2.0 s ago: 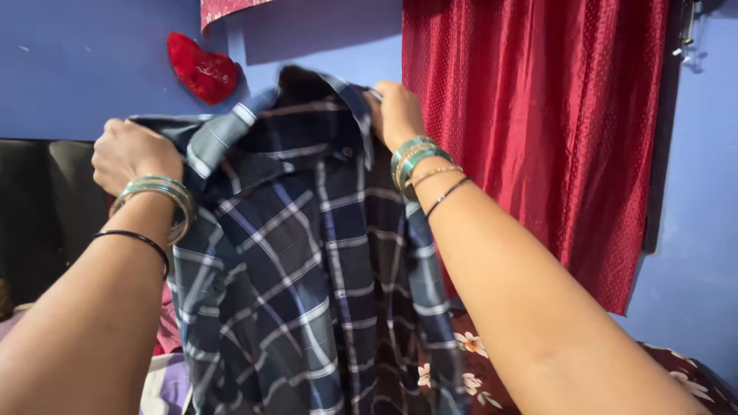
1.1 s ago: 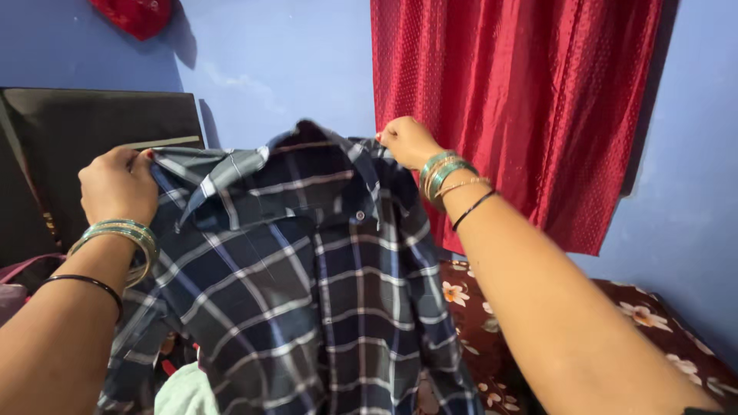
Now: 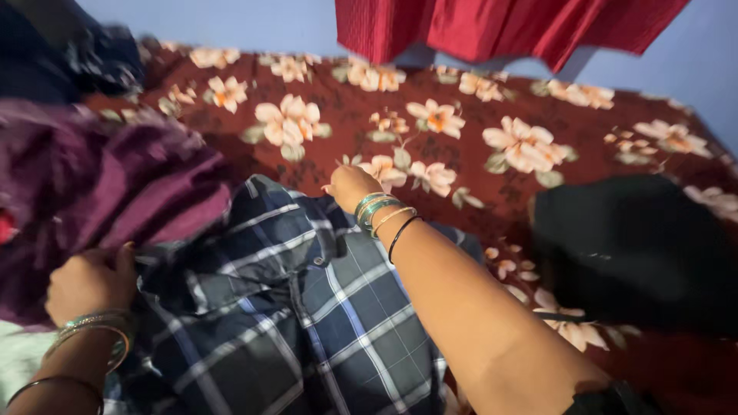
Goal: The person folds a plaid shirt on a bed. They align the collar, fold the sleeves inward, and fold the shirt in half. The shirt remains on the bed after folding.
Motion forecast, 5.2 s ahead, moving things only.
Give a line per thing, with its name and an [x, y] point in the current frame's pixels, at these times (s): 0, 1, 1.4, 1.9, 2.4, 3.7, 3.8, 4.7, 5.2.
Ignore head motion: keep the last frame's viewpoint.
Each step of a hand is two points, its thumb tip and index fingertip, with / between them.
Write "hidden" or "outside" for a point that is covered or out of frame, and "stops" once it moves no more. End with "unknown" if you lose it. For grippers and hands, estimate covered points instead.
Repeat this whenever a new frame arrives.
blue plaid shirt: [288, 329] [290, 349] [287, 355] [285, 361] [281, 368] outside hidden [258, 364] [258, 338]
left hand: [129, 248]/[104, 259] [245, 209]/[231, 221] [242, 222]/[232, 233] [227, 247]/[214, 251] [192, 283]/[198, 282] unknown
right hand: [323, 188]/[338, 191] [308, 192]/[320, 207] [281, 238]/[273, 208] [290, 223]/[285, 207] [289, 228]/[287, 223] unknown

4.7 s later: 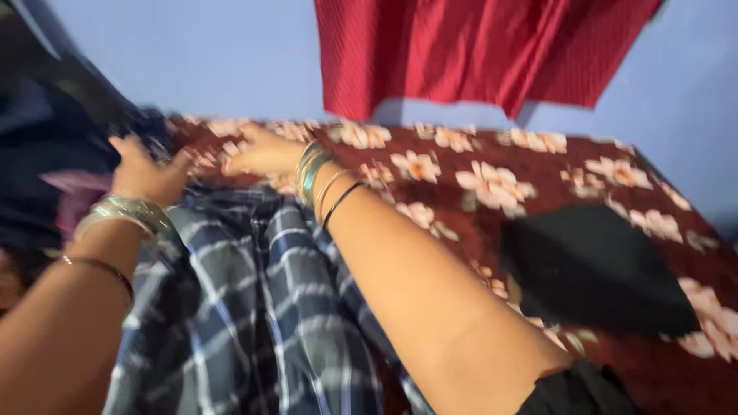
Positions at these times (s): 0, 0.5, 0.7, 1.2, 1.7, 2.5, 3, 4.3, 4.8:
blue plaid shirt: [259, 305] [260, 299] [260, 296] [254, 302] [244, 326] [264, 344] [275, 343] [338, 322] [326, 303]
left hand: [194, 158]/[123, 135] [278, 374]/[250, 332] [271, 389]/[241, 350] outside/[219, 392] outside outside outside/[88, 402] [274, 249]/[267, 238] [304, 214]/[294, 195]
right hand: [234, 169]/[245, 135] [304, 364]/[304, 321] [278, 407]/[280, 347] [286, 406]/[271, 361] [330, 371]/[321, 364] outside [152, 388]/[175, 399] [389, 258]/[390, 254] [321, 241]/[331, 236]

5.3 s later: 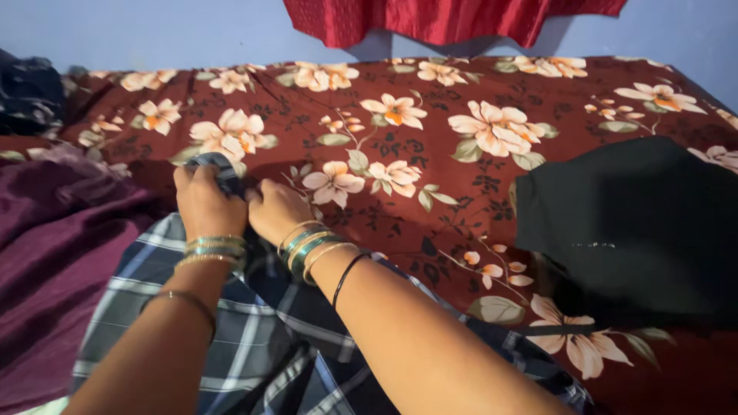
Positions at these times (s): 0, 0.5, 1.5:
blue plaid shirt: [283, 334] [241, 385] hidden
left hand: [229, 196]/[217, 171] [59, 242]/[40, 201] unknown
right hand: [250, 194]/[260, 199] [135, 145]/[155, 148] unknown

